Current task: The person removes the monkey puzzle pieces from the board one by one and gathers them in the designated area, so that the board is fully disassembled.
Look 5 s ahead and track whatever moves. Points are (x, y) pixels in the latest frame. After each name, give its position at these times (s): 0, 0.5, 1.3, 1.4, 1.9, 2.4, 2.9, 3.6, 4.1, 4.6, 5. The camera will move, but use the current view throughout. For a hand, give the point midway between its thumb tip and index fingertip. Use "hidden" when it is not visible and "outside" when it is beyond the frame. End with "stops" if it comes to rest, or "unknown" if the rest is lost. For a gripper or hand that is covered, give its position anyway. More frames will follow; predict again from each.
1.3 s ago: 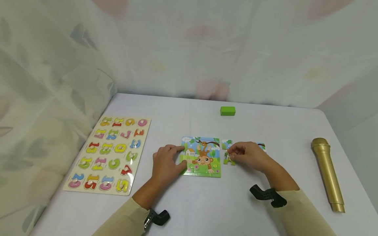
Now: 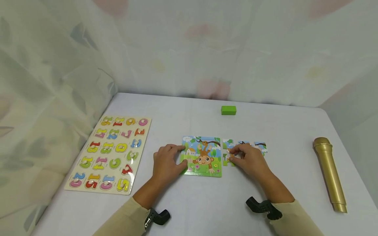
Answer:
left hand: (181, 155) (181, 154) (181, 154) (181, 155) (181, 154) (188, 155) (192, 157) stops
right hand: (227, 156) (229, 154) (231, 160) (230, 161) (230, 160) (222, 153) (206, 152) (198, 152) (198, 151) stops

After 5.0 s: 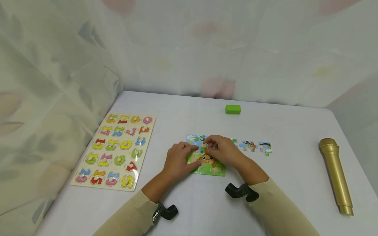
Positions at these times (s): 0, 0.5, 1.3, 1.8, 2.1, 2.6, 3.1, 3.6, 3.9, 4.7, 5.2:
jigsaw piece with monkey's head: (206, 153) (206, 154) (207, 154) (215, 155) (222, 157) (238, 160) (248, 162) stops
right hand: (201, 148) (201, 148) (203, 149) (213, 151) (220, 152) (236, 155) (246, 157) stops

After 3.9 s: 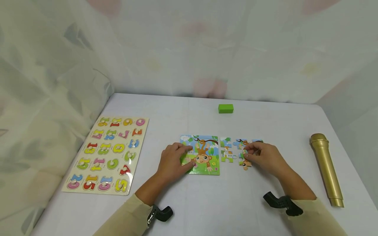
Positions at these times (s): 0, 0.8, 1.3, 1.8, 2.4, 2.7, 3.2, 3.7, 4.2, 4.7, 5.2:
left hand: (189, 156) (189, 156) (190, 156) (190, 156) (189, 156) (190, 157) (194, 155) (198, 156) stops
right hand: (242, 154) (241, 155) (241, 154) (241, 154) (241, 154) (242, 153) (235, 149) (217, 146) (208, 149) (202, 151) (203, 154)

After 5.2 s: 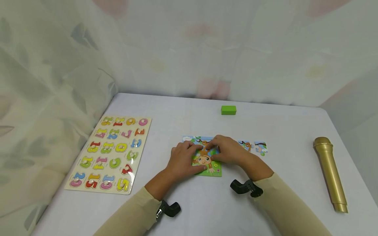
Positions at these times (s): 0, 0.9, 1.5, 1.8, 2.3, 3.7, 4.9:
jigsaw piece with monkey's eye and tree: (213, 154) (212, 155) (214, 157) (218, 158) (227, 160) (263, 165) (264, 162)
right hand: (205, 155) (205, 152) (208, 154) (214, 156) (222, 158) (259, 163) (258, 160)

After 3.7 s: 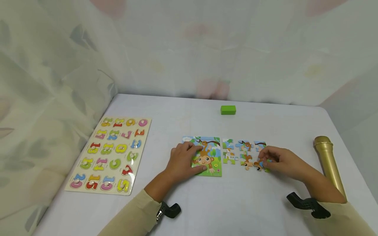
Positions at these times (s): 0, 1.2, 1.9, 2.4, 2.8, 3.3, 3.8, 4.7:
left hand: (200, 158) (200, 158) (200, 158) (198, 157) (192, 158) (183, 161) (181, 163) (181, 163)
right hand: (259, 162) (258, 159) (258, 159) (260, 156) (252, 152) (231, 151) (213, 152) (188, 156)

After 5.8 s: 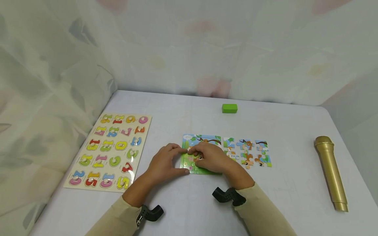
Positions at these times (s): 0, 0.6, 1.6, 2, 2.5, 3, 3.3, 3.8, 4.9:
green jigsaw piece with flowers: (188, 163) (189, 161) (188, 162) (190, 162) (192, 160) (199, 158) (206, 159) (217, 164) (230, 171)
right hand: (188, 159) (190, 160) (186, 157) (187, 156) (190, 154) (198, 151) (205, 153) (217, 158) (228, 165)

